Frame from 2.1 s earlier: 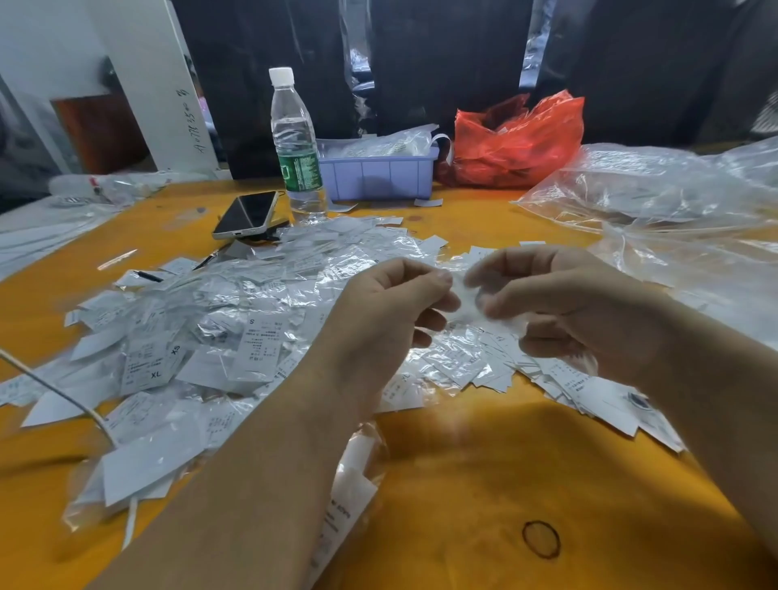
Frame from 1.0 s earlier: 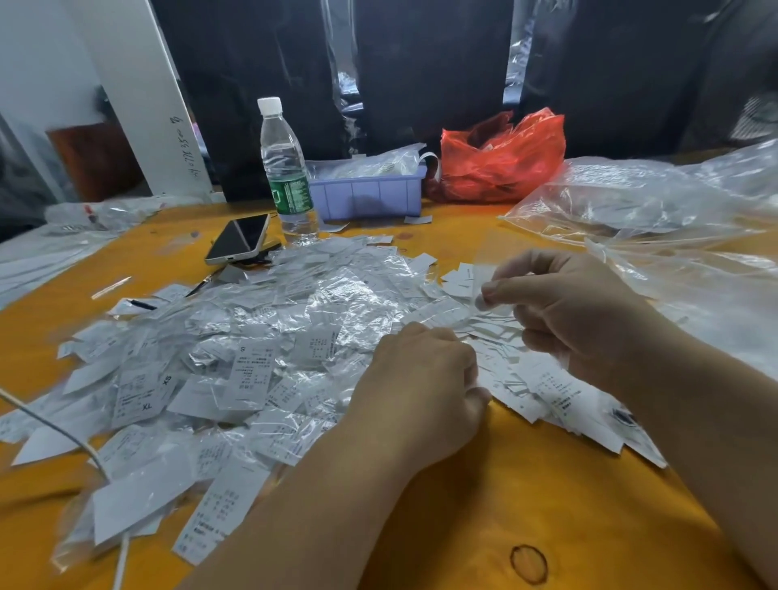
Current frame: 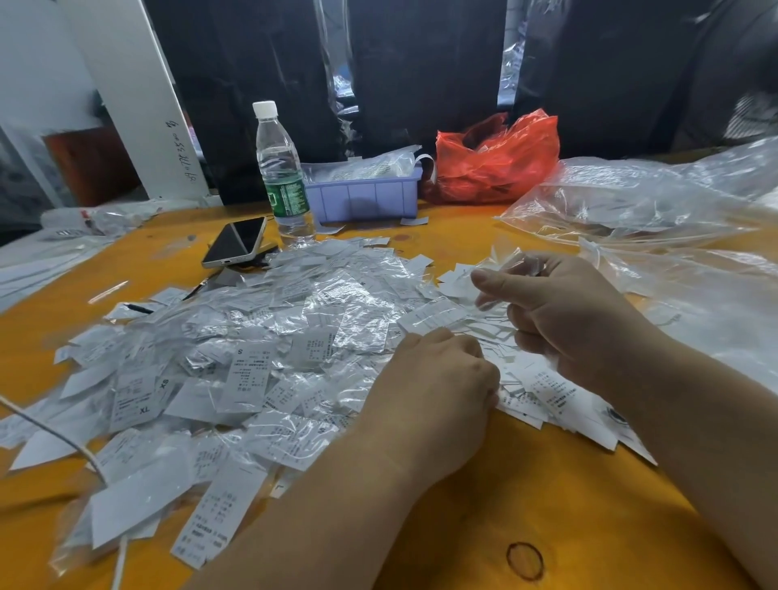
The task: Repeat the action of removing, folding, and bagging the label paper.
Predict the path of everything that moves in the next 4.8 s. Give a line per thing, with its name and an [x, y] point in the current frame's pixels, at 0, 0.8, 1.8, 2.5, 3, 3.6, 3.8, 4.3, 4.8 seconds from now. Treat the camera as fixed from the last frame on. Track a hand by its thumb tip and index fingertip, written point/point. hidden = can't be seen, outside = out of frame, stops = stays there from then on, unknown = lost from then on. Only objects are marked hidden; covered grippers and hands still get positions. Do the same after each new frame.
small white printed label: hidden hidden [417, 300] [456, 338] [449, 337] stops
small clear plastic bag: [500, 268] [500, 266] [466, 286] [477, 268] [481, 260] [483, 266] stops
left hand: [501, 375]/[500, 382] [503, 375]/[506, 387] [418, 301]/[403, 269] [459, 311]/[471, 326] [449, 309]/[459, 324] [452, 313]/[462, 326] [447, 311]/[456, 328] stops
right hand: [472, 276]/[474, 295] [467, 278]/[479, 301] [468, 299]/[473, 298] [460, 292]/[460, 297] [461, 291]/[462, 300] [455, 294]/[460, 302] [454, 301]/[458, 309] [458, 292]/[475, 306] [453, 288]/[467, 315]

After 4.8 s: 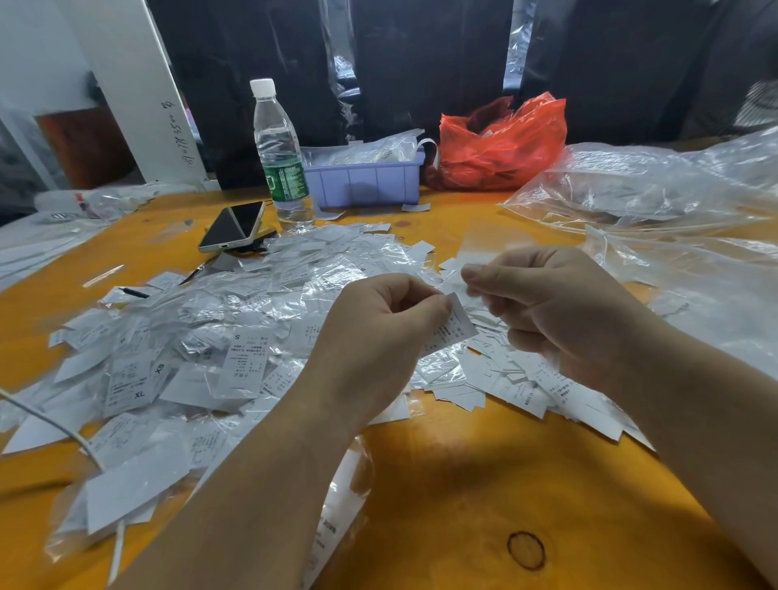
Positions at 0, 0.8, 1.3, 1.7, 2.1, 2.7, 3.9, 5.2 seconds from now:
small white printed label: [450, 324] [437, 308] [440, 321] [460, 322] [453, 322] [435, 310] [449, 292] [456, 285]
small clear plastic bag: [484, 252] [471, 270] [472, 268] [485, 252] [480, 259] [474, 271] [481, 281] [461, 292]
left hand: [447, 294]/[457, 314] [432, 287]/[440, 301] [446, 291]/[450, 306] [466, 312]/[457, 331] [452, 309]/[450, 326] [438, 286]/[443, 303] [449, 314]/[447, 289] [434, 289]/[437, 306]
right hand: [457, 273]/[470, 301] [449, 301]/[450, 311] [453, 295]/[447, 305] [460, 268]/[464, 293] [456, 286]/[453, 307] [451, 300]/[450, 309] [446, 307]/[447, 317] [451, 307]/[438, 306]

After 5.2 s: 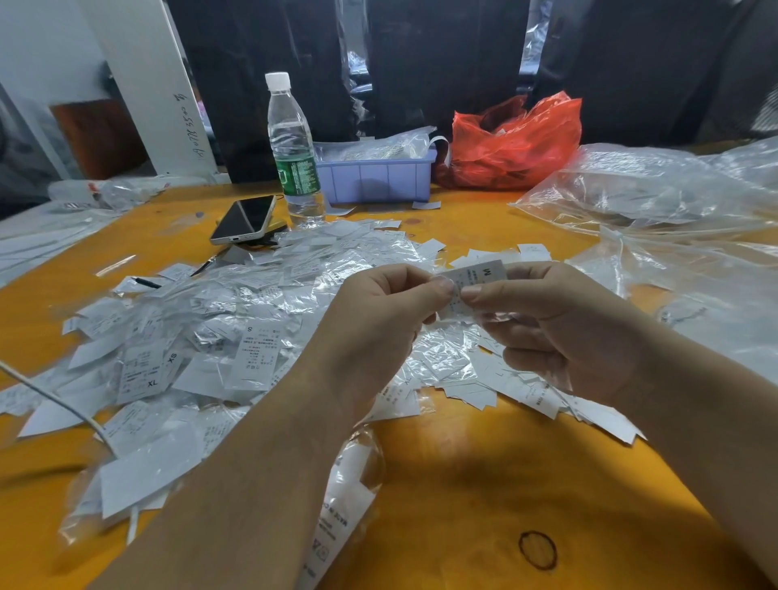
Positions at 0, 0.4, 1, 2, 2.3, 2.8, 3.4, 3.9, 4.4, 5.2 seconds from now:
small white printed label: [472, 282] [478, 275] [434, 271] hidden hidden hidden hidden hidden hidden hidden
small clear plastic bag: [477, 290] [478, 284] [437, 276] hidden hidden hidden hidden hidden hidden hidden
long white printed label: hidden hidden hidden hidden hidden hidden hidden hidden [490, 352] [482, 329]
left hand: [449, 286]/[452, 303] [453, 285]/[452, 300] [405, 274]/[403, 291] [407, 287]/[411, 280] [437, 313]/[440, 312] [443, 319]/[446, 324] [442, 319]/[447, 325] [440, 320]/[447, 328] [442, 321]/[449, 330] [451, 317]/[453, 317]
right hand: [467, 304]/[452, 303] [471, 300]/[453, 301] [465, 285]/[463, 297] [485, 371]/[486, 375] [482, 365]/[489, 361] [487, 359]/[492, 369] [482, 348]/[492, 366] [470, 357]/[482, 354] [479, 320]/[470, 340] [480, 290]/[473, 301]

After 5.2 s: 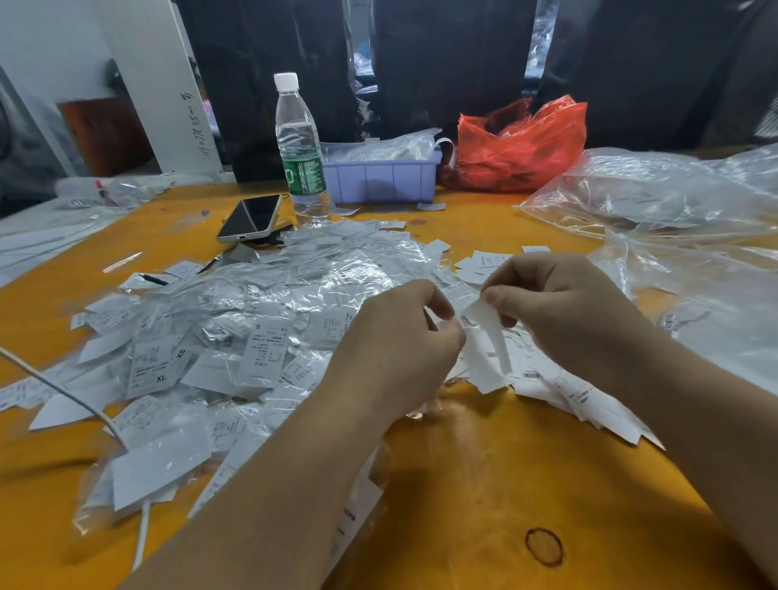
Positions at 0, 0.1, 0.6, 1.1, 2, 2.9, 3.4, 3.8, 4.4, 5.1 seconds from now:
long white printed label: [489, 328] [490, 311] [464, 295] [465, 296] [454, 348] [449, 337] [459, 314] [471, 326] [465, 332] [464, 333]
small clear plastic bag: hidden hidden [561, 364] [551, 335] [498, 308] [479, 295] [529, 258] [515, 262] [511, 263] [501, 267]
left hand: [459, 317]/[460, 317] [459, 306]/[455, 299] [488, 312]/[490, 316] [485, 313]/[485, 305] [448, 304]/[475, 309] [458, 298]/[468, 311] [487, 304]/[477, 290] [476, 288]/[492, 319] [471, 292]/[486, 326] [467, 298]/[481, 328]
right hand: [487, 290]/[480, 301] [494, 270]/[486, 284] [475, 267]/[459, 289] [516, 243]/[457, 259] [487, 301]/[474, 247] [478, 314]/[467, 294] [504, 265]/[491, 254] [493, 273]/[479, 265] [479, 292]/[475, 280] [472, 301]/[466, 278]

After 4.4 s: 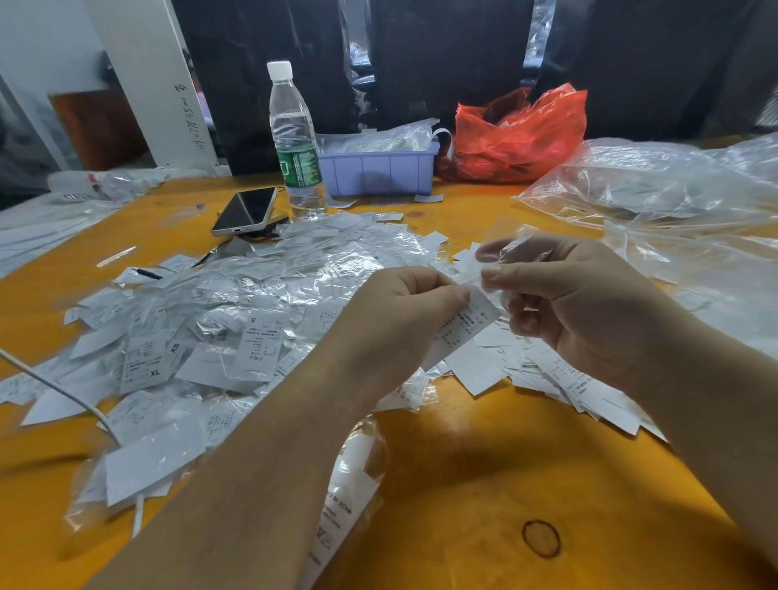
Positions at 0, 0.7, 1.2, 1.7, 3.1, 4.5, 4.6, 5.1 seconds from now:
long white printed label: [462, 324] [461, 324] [465, 326] [463, 325] [466, 325] [467, 318] [467, 319] [451, 311]
small clear plastic bag: [508, 253] [498, 257] [510, 255] [504, 256] [506, 247] [500, 248] [500, 249] [490, 257]
left hand: [468, 283]/[482, 317] [464, 289]/[478, 319] [471, 292]/[487, 323] [470, 291]/[482, 321] [472, 291]/[483, 323] [467, 297]/[481, 309] [468, 299]/[481, 311] [462, 291]/[472, 306]
right hand: [476, 283]/[472, 270] [468, 292]/[462, 269] [480, 269]/[481, 256] [474, 279]/[472, 258] [479, 271]/[485, 256] [474, 277]/[469, 256] [473, 280]/[468, 257] [469, 292]/[464, 260]

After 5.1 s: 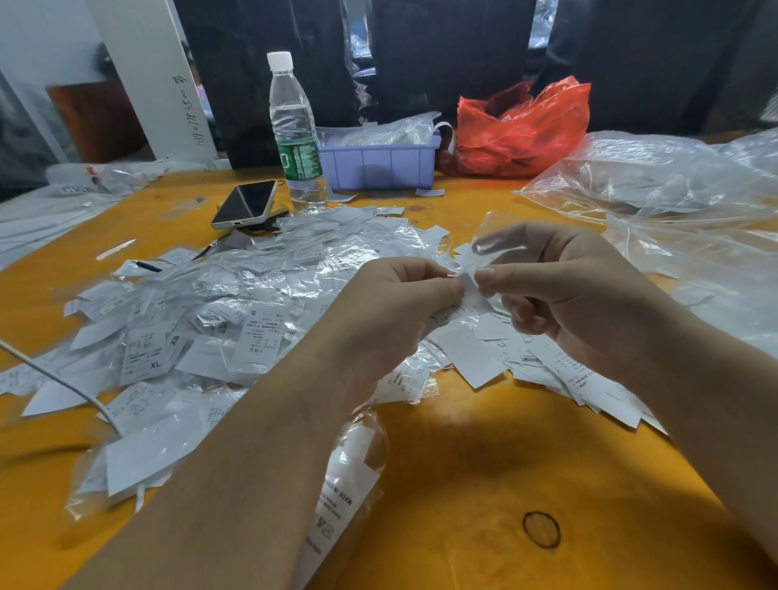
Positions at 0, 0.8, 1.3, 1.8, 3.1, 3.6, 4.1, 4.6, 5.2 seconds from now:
long white printed label: [452, 304] [453, 292] [452, 266] [451, 265] [471, 284] [405, 265] hidden hidden hidden
small clear plastic bag: [492, 249] [495, 255] [496, 246] [492, 243] [471, 287] [408, 266] hidden hidden hidden
white printed label: hidden hidden hidden hidden hidden hidden [467, 319] [450, 286] [495, 292]
left hand: [464, 283]/[473, 299] [456, 279]/[462, 288] [445, 271]/[444, 259] [444, 272]/[438, 257] [456, 284]/[452, 280] [392, 251]/[390, 251] [434, 290]/[446, 290] [448, 260]/[449, 276] [498, 289]/[508, 282]
right hand: [471, 284]/[465, 253] [471, 286]/[471, 253] [472, 275]/[475, 247] [471, 279]/[474, 241] [471, 297]/[464, 267] [487, 308]/[460, 284] [466, 301]/[471, 304] [468, 280]/[459, 281] [534, 309]/[528, 303]

